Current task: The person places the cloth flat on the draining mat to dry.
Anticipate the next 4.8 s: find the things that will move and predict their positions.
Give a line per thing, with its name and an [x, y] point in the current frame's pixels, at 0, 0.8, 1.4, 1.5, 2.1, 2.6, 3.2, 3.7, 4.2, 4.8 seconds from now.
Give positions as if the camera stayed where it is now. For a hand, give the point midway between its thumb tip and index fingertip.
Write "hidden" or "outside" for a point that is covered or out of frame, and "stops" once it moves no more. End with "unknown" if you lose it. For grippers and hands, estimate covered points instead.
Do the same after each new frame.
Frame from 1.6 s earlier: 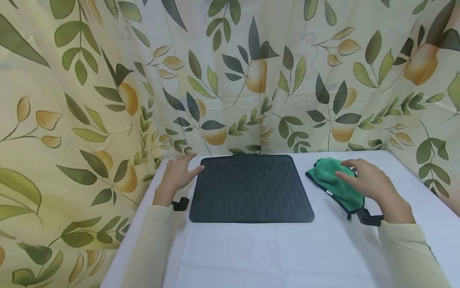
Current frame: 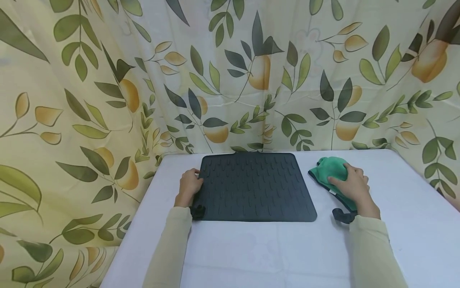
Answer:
green cloth with black trim: [333, 178] [333, 178] [334, 178] [334, 177] [333, 173] [331, 170] [328, 165] [320, 164] [308, 165] [291, 167]
right hand: [346, 169] [349, 174] [352, 171] [352, 169] [354, 158] [353, 152] [349, 144] [340, 143] [325, 146] [308, 148]

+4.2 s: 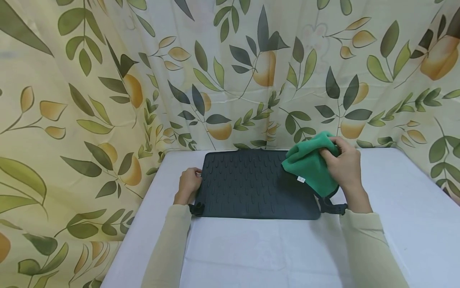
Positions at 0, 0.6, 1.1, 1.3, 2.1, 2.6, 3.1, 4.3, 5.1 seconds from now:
green cloth with black trim: [313, 163] [296, 165] [281, 166] [278, 167] [264, 164] [252, 161] [247, 162] [251, 168] [252, 168]
left hand: [209, 174] [209, 174] [209, 173] [209, 173] [209, 173] [209, 173] [208, 174] [209, 173] [234, 174]
right hand: [330, 144] [313, 146] [299, 149] [295, 149] [277, 146] [264, 143] [259, 146] [276, 164] [272, 192]

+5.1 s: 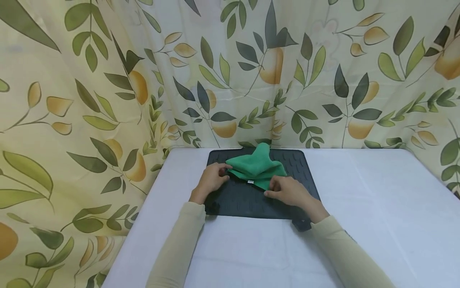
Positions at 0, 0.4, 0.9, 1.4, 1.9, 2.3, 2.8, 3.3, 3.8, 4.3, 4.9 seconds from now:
green cloth with black trim: [257, 167] [257, 167] [256, 165] [259, 164] [260, 165] [261, 166] [260, 166] [261, 166] [259, 164] [255, 172] [255, 177]
left hand: [238, 172] [240, 179] [242, 177] [243, 176] [246, 176] [247, 175] [241, 170] [232, 169] [226, 165] [221, 186] [224, 192]
right hand: [276, 192] [277, 193] [288, 185] [295, 176] [295, 178] [298, 180] [306, 181] [313, 182] [315, 167] [309, 186] [305, 195]

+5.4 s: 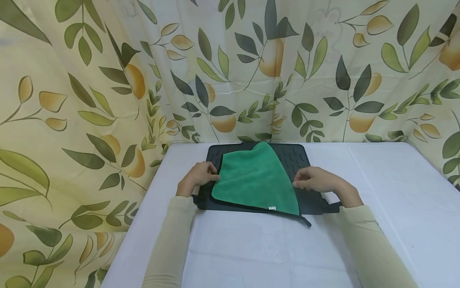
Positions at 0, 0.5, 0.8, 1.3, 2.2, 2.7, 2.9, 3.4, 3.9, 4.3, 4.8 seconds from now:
left hand: [226, 175] [228, 177] [226, 175] [223, 175] [224, 171] [225, 158] [228, 152] [233, 154] [236, 159] [236, 157] [228, 149]
right hand: [301, 185] [300, 190] [301, 184] [300, 185] [303, 178] [304, 172] [301, 166] [290, 162] [284, 165] [286, 168] [288, 154]

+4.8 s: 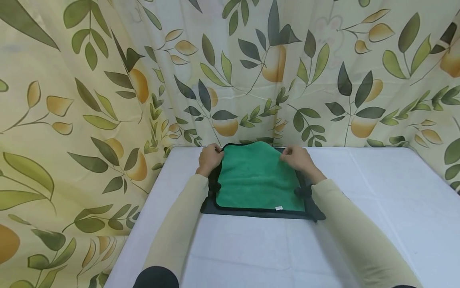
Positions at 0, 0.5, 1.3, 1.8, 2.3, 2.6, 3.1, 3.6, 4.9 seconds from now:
left hand: [230, 152] [231, 154] [231, 158] [229, 154] [230, 154] [235, 156] [235, 152] [235, 156] [239, 203]
right hand: [290, 158] [287, 165] [290, 170] [300, 160] [298, 158] [292, 157] [294, 155] [293, 159] [302, 205]

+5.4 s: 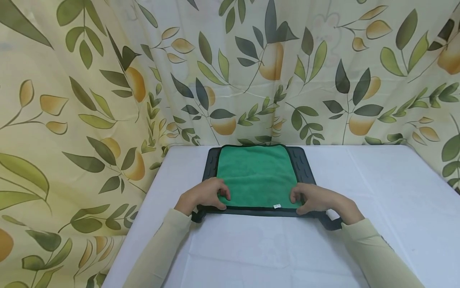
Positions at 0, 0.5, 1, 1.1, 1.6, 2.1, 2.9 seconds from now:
left hand: [235, 205] [232, 201] [231, 197] [230, 196] [230, 195] [229, 198] [233, 192]
right hand: [303, 209] [306, 209] [306, 203] [307, 201] [307, 196] [307, 201] [301, 195]

